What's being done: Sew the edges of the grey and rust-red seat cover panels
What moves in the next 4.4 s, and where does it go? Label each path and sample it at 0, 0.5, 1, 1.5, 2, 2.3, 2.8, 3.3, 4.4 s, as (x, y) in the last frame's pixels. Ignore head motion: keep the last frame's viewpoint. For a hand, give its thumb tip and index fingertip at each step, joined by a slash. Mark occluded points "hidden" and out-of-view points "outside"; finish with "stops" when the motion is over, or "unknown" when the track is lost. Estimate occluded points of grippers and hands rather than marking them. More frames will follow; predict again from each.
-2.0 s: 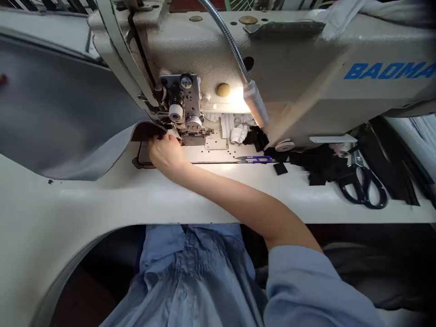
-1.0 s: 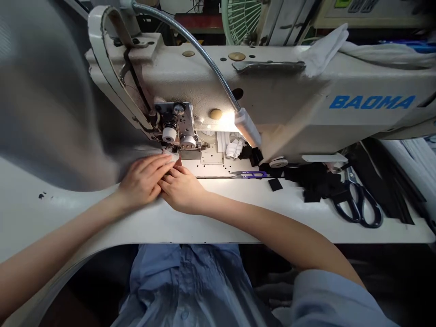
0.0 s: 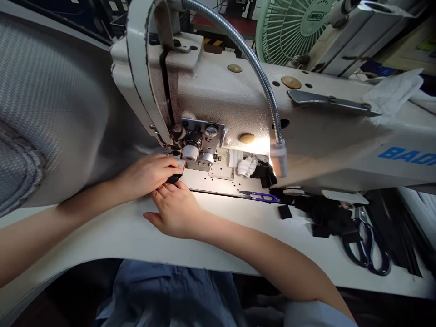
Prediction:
grey and rust-red seat cover: (54, 123) (58, 122) (61, 115) (55, 108) (59, 108) (71, 93) (72, 96) (94, 88) (59, 193)
left hand: (172, 170)/(182, 173) (169, 167)/(177, 172) (168, 161)/(176, 165) (173, 164)/(178, 166) (171, 162)/(179, 169) (172, 156)/(178, 163) (135, 186)/(151, 174) (106, 136)/(99, 130) outside
right hand: (141, 216)/(154, 196) (144, 209)/(154, 186) (150, 202)/(157, 176) (154, 199)/(158, 177) (186, 176)/(182, 172) (187, 175)/(183, 168) (180, 182)/(170, 182) (171, 190)/(159, 191) outside

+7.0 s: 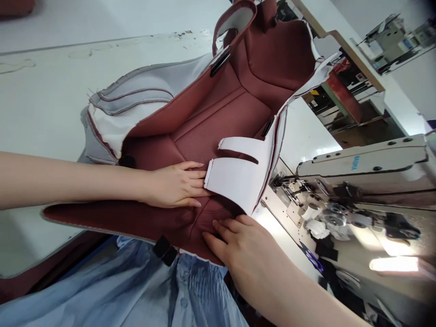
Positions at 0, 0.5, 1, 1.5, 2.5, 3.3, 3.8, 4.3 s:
grey and rust-red seat cover: (201, 141) (194, 136) (166, 146) outside (217, 93) (178, 128) (185, 135) (195, 158)
left hand: (200, 205)/(211, 196) (194, 173)/(205, 157) (128, 103)/(125, 78) unknown
right hand: (222, 259)/(210, 239) (231, 249)/(218, 231) (175, 231)/(170, 204) (288, 200)/(276, 202) (271, 180)/(268, 176) (277, 187)/(268, 178) (267, 188)/(259, 168) (256, 205)/(256, 181)

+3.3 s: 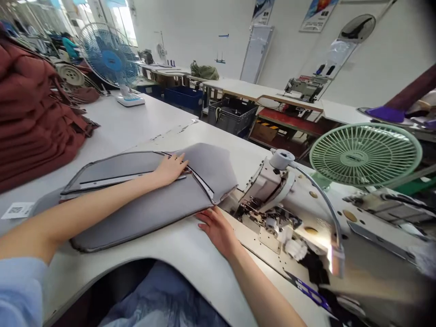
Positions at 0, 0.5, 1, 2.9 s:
grey and rust-red seat cover: (136, 195) (142, 198) (137, 210) (128, 241)
left hand: (189, 174)/(192, 167) (206, 188)/(211, 182) (214, 200)/(220, 196) (205, 212)/(201, 198)
right hand: (212, 214)/(207, 209) (204, 217)/(206, 204) (194, 233)/(200, 214) (195, 230)/(198, 234)

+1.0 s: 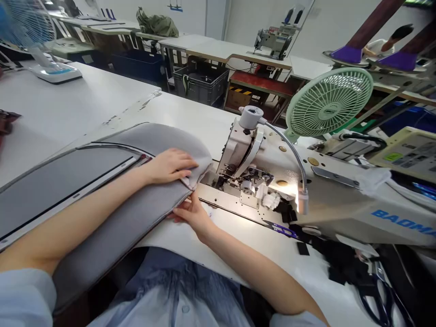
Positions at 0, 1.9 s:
grey and rust-red seat cover: (95, 204) (92, 239)
left hand: (190, 174)/(198, 168) (183, 187)/(178, 175)
right hand: (174, 210)/(179, 191) (175, 207)/(179, 210)

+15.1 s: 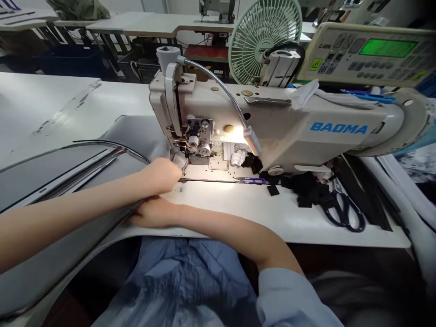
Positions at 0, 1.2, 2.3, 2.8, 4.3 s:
grey and rust-red seat cover: (75, 186) (122, 163) (98, 172) (95, 174) (92, 176)
left hand: (168, 176)/(170, 178) (174, 173)/(181, 164) (175, 171)/(185, 168) (175, 169)/(184, 166) (169, 167)/(182, 164)
right hand: (130, 215)/(133, 207) (262, 183)/(254, 176) (201, 167)/(200, 170) (195, 168)/(194, 170) (188, 173)/(187, 166)

